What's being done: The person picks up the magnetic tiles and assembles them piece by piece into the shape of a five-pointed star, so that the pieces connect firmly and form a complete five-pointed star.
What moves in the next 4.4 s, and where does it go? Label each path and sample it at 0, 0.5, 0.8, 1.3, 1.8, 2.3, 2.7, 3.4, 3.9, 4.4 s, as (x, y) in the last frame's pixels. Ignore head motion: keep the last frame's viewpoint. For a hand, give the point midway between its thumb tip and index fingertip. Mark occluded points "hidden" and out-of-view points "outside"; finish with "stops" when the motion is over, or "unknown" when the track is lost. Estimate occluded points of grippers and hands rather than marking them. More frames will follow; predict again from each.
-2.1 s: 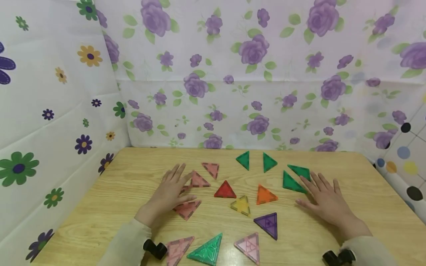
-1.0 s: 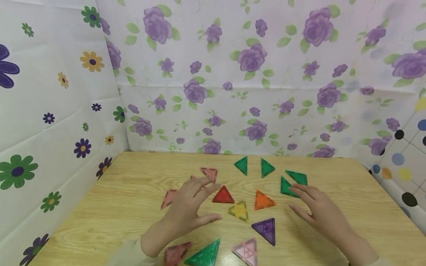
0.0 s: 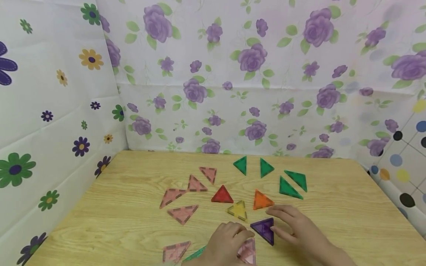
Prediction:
light pink equilateral triangle tile: (248, 251) (248, 252) (248, 252) (247, 248) (245, 244) (243, 241) (241, 238) (241, 236) stops
purple triangle tile: (265, 230) (264, 231) (263, 231) (265, 232) (265, 235) (261, 239) (256, 243) (253, 243) stops
left hand: (251, 247) (250, 251) (250, 250) (247, 247) (245, 245) (244, 242) (244, 242) (244, 240) stops
right hand: (265, 218) (258, 228) (256, 230) (257, 231) (256, 233) (251, 239) (249, 241) (249, 238) (258, 207) (254, 196)

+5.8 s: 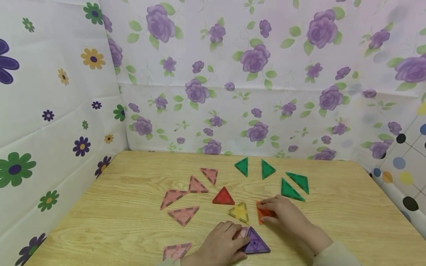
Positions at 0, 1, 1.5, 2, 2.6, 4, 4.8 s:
orange triangle tile: (265, 212) (266, 227) (268, 232) (267, 234) stops
right hand: (256, 209) (256, 225) (258, 229) (256, 233) (255, 231) (239, 211) (237, 208)

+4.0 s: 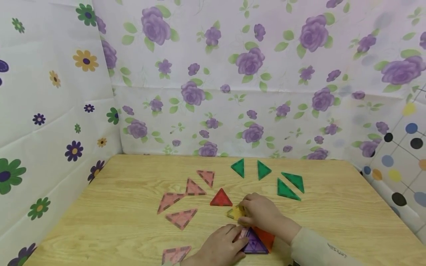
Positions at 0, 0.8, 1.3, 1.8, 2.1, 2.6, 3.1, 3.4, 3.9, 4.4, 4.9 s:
orange triangle tile: (267, 238) (267, 238) (267, 238) (266, 236) (265, 234) (263, 232) stops
yellow triangle tile: (238, 213) (238, 213) (243, 212) (252, 212) (258, 213) stops
left hand: (244, 245) (244, 245) (244, 245) (244, 244) (243, 242) (241, 238) (242, 237) (242, 238) (233, 218) (227, 207) (222, 206)
right hand: (237, 212) (235, 209) (239, 208) (249, 208) (252, 211) (255, 211) (252, 215) (252, 215) (254, 215) stops

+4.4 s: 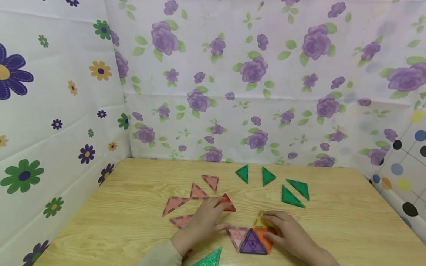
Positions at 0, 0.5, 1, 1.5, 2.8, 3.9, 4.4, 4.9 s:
red triangle tile: (226, 204) (226, 204) (226, 205) (228, 207) (235, 214) (237, 218) stops
left hand: (230, 212) (225, 211) (225, 214) (226, 214) (230, 220) (231, 222) stops

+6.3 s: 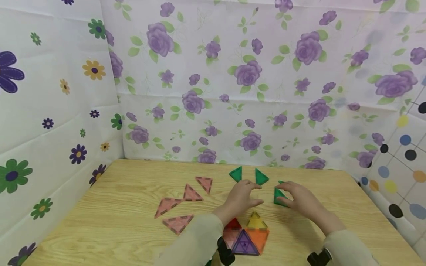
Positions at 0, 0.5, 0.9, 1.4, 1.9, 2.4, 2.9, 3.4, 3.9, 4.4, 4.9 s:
green right triangle tile: (280, 197) (280, 197) (283, 199) (283, 199) (283, 198) (279, 200) (278, 201) (278, 203) (277, 206) (275, 207) (275, 209)
green right triangle tile: (282, 183) (291, 188) (293, 188) (293, 188) (291, 190) (291, 195) (289, 198) (286, 199) (283, 202) (282, 204) (281, 206)
left hand: (259, 193) (268, 193) (274, 195) (276, 198) (275, 198) (272, 198) (270, 200) (270, 202) (269, 206) (267, 208) (266, 204)
right hand: (273, 192) (280, 189) (288, 188) (289, 189) (289, 192) (288, 196) (286, 199) (284, 201) (280, 205) stops

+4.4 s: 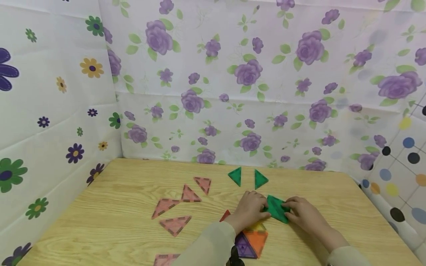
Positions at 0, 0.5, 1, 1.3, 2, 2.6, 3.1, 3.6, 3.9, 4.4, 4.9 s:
green equilateral triangle tile: (236, 176) (236, 176) (236, 176) (236, 176) (236, 176) (237, 176) (237, 178) (238, 180) (238, 182) (240, 185) (241, 190)
green equilateral triangle tile: (260, 179) (260, 179) (260, 179) (260, 179) (260, 179) (260, 179) (259, 179) (257, 181) (256, 183) (255, 185) (255, 187)
left hand: (266, 210) (265, 206) (253, 188) (245, 182) (236, 179) (237, 181) (237, 183) (237, 188) (238, 189) (239, 193) (240, 197)
right hand: (278, 209) (278, 209) (273, 193) (269, 185) (262, 179) (257, 180) (256, 183) (254, 187) (254, 188) (254, 190) (253, 192)

